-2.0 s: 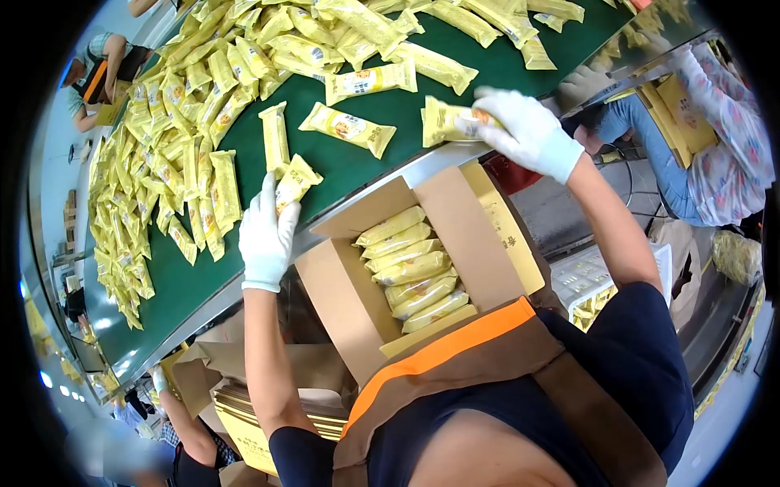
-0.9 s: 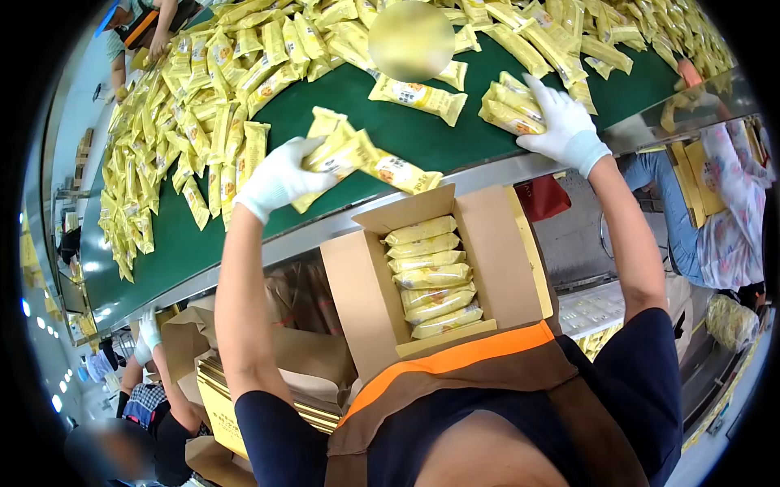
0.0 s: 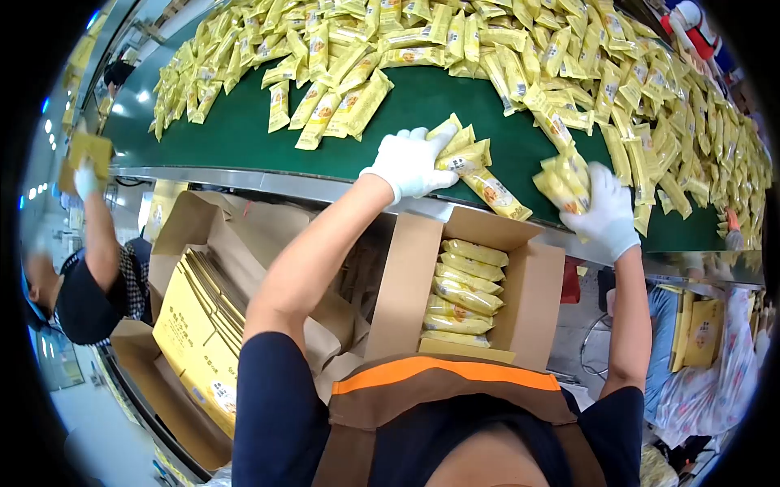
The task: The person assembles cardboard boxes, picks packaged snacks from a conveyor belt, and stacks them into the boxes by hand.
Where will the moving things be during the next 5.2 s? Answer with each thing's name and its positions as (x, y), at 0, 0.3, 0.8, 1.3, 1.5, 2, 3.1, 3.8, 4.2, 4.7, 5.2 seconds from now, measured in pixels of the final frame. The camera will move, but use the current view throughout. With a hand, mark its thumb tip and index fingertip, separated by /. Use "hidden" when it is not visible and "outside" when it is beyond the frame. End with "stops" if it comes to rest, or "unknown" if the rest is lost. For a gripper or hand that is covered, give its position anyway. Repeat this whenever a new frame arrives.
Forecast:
yellow cardboard box: (467, 292) (467, 292) (467, 292) (467, 292) (467, 292) (467, 292) (467, 292) (467, 292) (467, 292) (467, 292) (491, 291)
bunch of yellow snack packets: (565, 185) (569, 193) (565, 190) (474, 320) (431, 355) (451, 353) (483, 327) (483, 327) (483, 327) hidden hidden
bunch of yellow snack packets: (456, 149) (403, 101) (395, 115) (406, 152) (485, 294) (496, 289) (493, 272) (493, 272) (493, 272) (493, 272) hidden
pair of yellow snack packets: (495, 194) (495, 194) (495, 194) (495, 194) (495, 194) (495, 194) (530, 160) (521, 160) (530, 167) (458, 325) (483, 329)
pair of yellow snack packets: hidden hidden hidden hidden hidden hidden (490, 71) (430, 135) (437, 134) (436, 176) (514, 286)
left hand: (452, 179)/(447, 125) (416, 121)/(380, 75) (406, 132)/(374, 80) (422, 194)/(411, 104) (456, 327)/(508, 242) (478, 309)/(516, 270) (483, 95)/(478, 49) (429, 138)/(426, 112) (441, 133)/(431, 109) (411, 153)/(459, 160) (501, 296)/(527, 266)
right hand: (565, 211)/(585, 166) (573, 224)/(589, 180) (570, 219)/(584, 160) (510, 314)/(484, 280) (448, 360)/(431, 329) (479, 380)/(457, 353) (544, 185)/(546, 155) (537, 176)/(542, 161) (539, 196)/(543, 154) (470, 337)/(457, 308) (557, 341)/(543, 321)

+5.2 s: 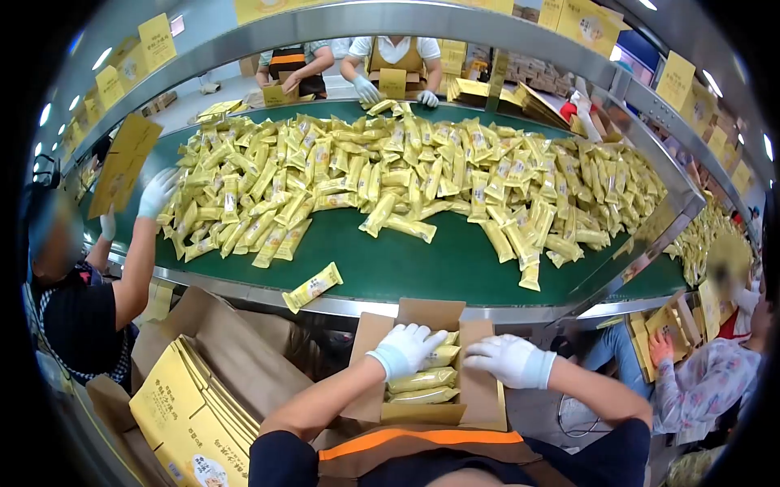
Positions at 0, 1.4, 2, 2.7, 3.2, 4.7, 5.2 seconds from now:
yellow cardboard box: hidden (428, 376) (428, 376) (428, 376) (428, 376) (445, 385) (441, 392)
yellow snack packet: (312, 287) (300, 271) (272, 222) hidden hidden hidden hidden
left hand: (430, 360)/(444, 334) (332, 279)/(334, 262) (279, 229)/(261, 207) (262, 217)/(257, 214) (395, 238)/(380, 203) (447, 331)/(442, 306) (392, 370)/(377, 357)
right hand: (484, 377)/(465, 364) outside (467, 265)/(464, 252) (344, 205)/(347, 195) (427, 227)/(420, 219) (507, 362)/(520, 345) (515, 379)/(521, 360)

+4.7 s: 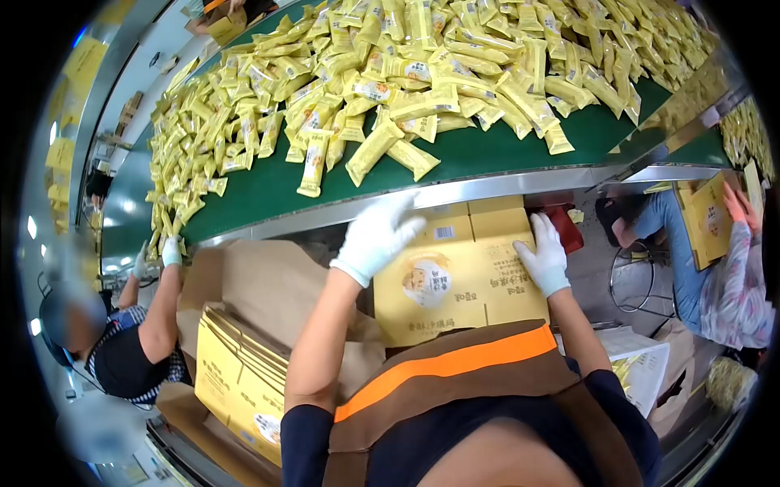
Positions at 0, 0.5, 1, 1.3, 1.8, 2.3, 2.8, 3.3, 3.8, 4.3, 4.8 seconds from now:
yellow cardboard box: (461, 270) (459, 278) (463, 265) (465, 279) (473, 263) (487, 289) (484, 309) (456, 279) (495, 243) (462, 255) (467, 261)
left hand: (416, 224)/(406, 193) (387, 271)/(372, 259) (379, 289)/(374, 260) (379, 288)/(374, 262) (316, 299)/(336, 234) (436, 416)/(483, 365) (438, 344)/(462, 305) (428, 268)/(425, 219) (434, 306)/(421, 277) (458, 281)/(471, 241) (464, 287)/(444, 239)
right hand: (516, 243)/(529, 220) (530, 263)/(536, 237) (543, 259)/(574, 215) (547, 265)/(550, 237) (528, 295)/(526, 290) (502, 330)/(494, 301) (528, 334)/(515, 311) (556, 267)/(538, 261) (538, 323)/(518, 293) (488, 345)/(483, 319) (511, 284)/(511, 242)

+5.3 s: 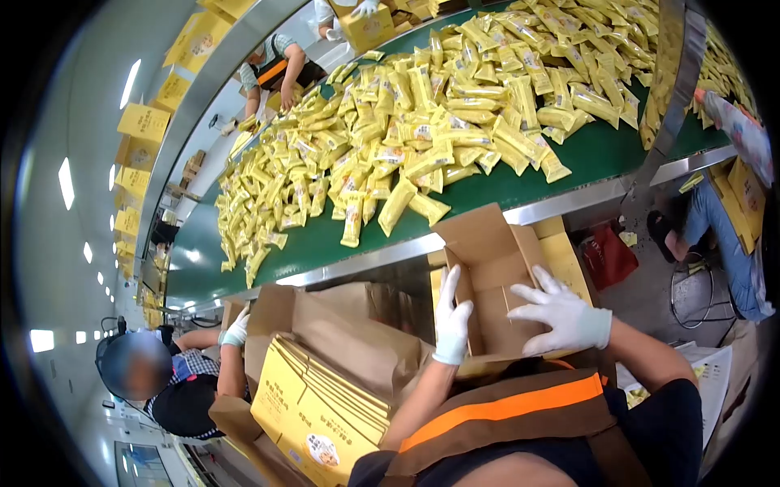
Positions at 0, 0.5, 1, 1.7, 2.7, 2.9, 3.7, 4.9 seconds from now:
yellow cardboard box: (494, 290) (496, 300) (501, 232) stops
bunch of yellow snack packets: hidden hidden (426, 203) (428, 197) (430, 191) (432, 193) (435, 211) (442, 188)
bunch of yellow snack packets: hidden hidden hidden hidden (505, 132) (512, 181) (546, 168) (555, 166)
left hand: (469, 305)/(459, 268) (460, 318)/(469, 277) (425, 209)/(401, 166) (422, 206)/(422, 179) (440, 204)/(426, 171) (440, 206)/(423, 168) (434, 231)/(432, 192) (448, 211)/(434, 162)
right hand: (521, 357)/(513, 313) (532, 372)/(515, 334) (465, 176)/(454, 140) (453, 136)/(448, 130) (507, 150)/(515, 135) (520, 195)/(520, 170) (552, 183)/(544, 146) (562, 179)/(558, 146)

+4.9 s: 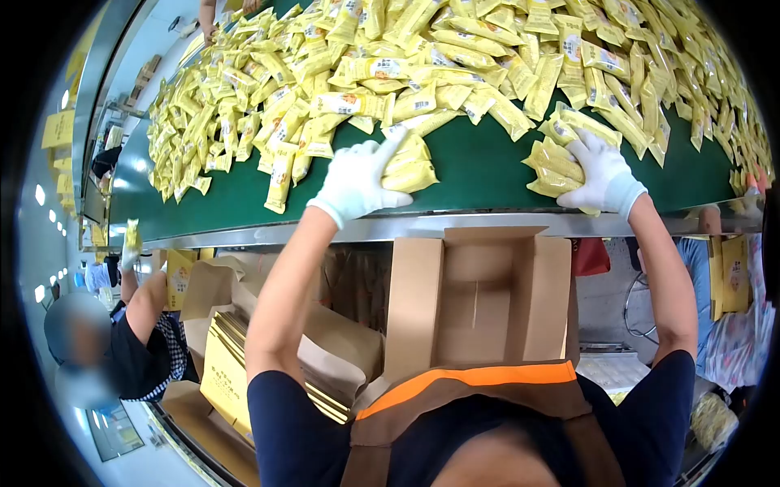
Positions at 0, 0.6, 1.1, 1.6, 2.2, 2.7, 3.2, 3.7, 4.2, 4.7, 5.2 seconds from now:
bunch of yellow snack packets: (406, 164) (379, 148) (373, 157) (370, 157) (508, 273) (515, 279) (502, 269) stops
bunch of yellow snack packets: (558, 170) (540, 183) (540, 183) (516, 295) (467, 341) (478, 346) (494, 330) stops
bunch of yellow snack packets: hidden hidden hidden hidden hidden hidden hidden hidden (470, 157) (452, 118) (453, 134)
bunch of yellow snack packets: hidden hidden hidden hidden hidden hidden hidden hidden (516, 141) (576, 148) (588, 178)
left hand: (408, 201)/(401, 127) (393, 177)/(366, 114) (391, 189)/(367, 115) (385, 183)/(350, 121) (498, 308)/(527, 258) (508, 294)/(512, 281) (323, 167)/(294, 139) (359, 184)/(358, 160) (455, 179)/(468, 140) (438, 136)/(445, 100) (445, 145)/(444, 110)
right hand: (566, 199)/(573, 153) (556, 207)/(557, 156) (553, 214)/(552, 149) (564, 323)/(532, 257) (483, 349)/(463, 325) (489, 357)/(484, 346) (390, 98)/(384, 48) (536, 128)/(512, 111) (533, 166)/(530, 148) (578, 169)/(585, 141) (585, 209)/(591, 162)

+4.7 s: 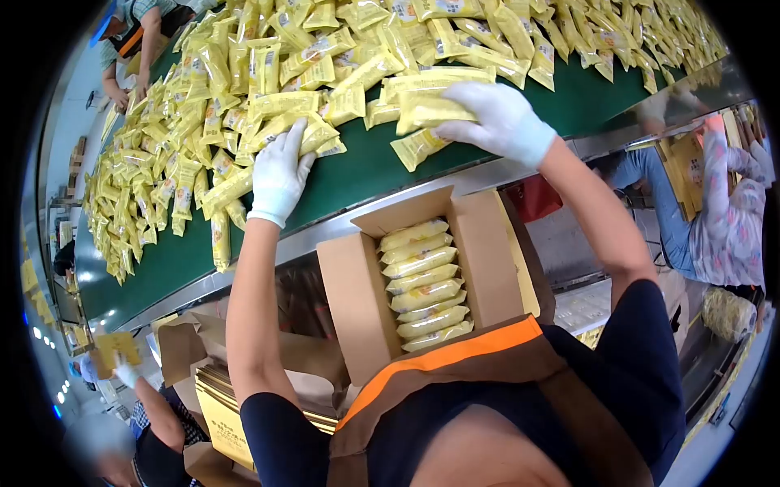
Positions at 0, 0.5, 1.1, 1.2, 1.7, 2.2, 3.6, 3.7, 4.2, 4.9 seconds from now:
bunch of yellow snack packets: (314, 134) (318, 150) (320, 169) (325, 173) (352, 141) (352, 143) (412, 155) (413, 155) (372, 124) (466, 257)
bunch of yellow snack packets: (435, 116) (464, 140) (428, 148) (452, 137) (467, 104) (484, 108) (490, 114) (491, 119) (503, 101) (441, 330)
left hand: (307, 156)/(302, 120) (311, 164)/(304, 131) (322, 193)/(308, 155) (328, 197)/(308, 160) (339, 165)/(339, 122) (344, 173)/(341, 136) (409, 188)/(401, 121) (411, 190)/(399, 119) (373, 155)/(349, 103) (450, 295)/(453, 207)
right hand: (442, 137)/(445, 105) (472, 172)/(462, 122) (446, 170)/(421, 127) (462, 164)/(443, 116) (476, 136)/(467, 89) (490, 136)/(479, 82) (490, 141)/(489, 87) (491, 148)/(487, 88) (501, 145)/(478, 75) (462, 345)/(423, 313)

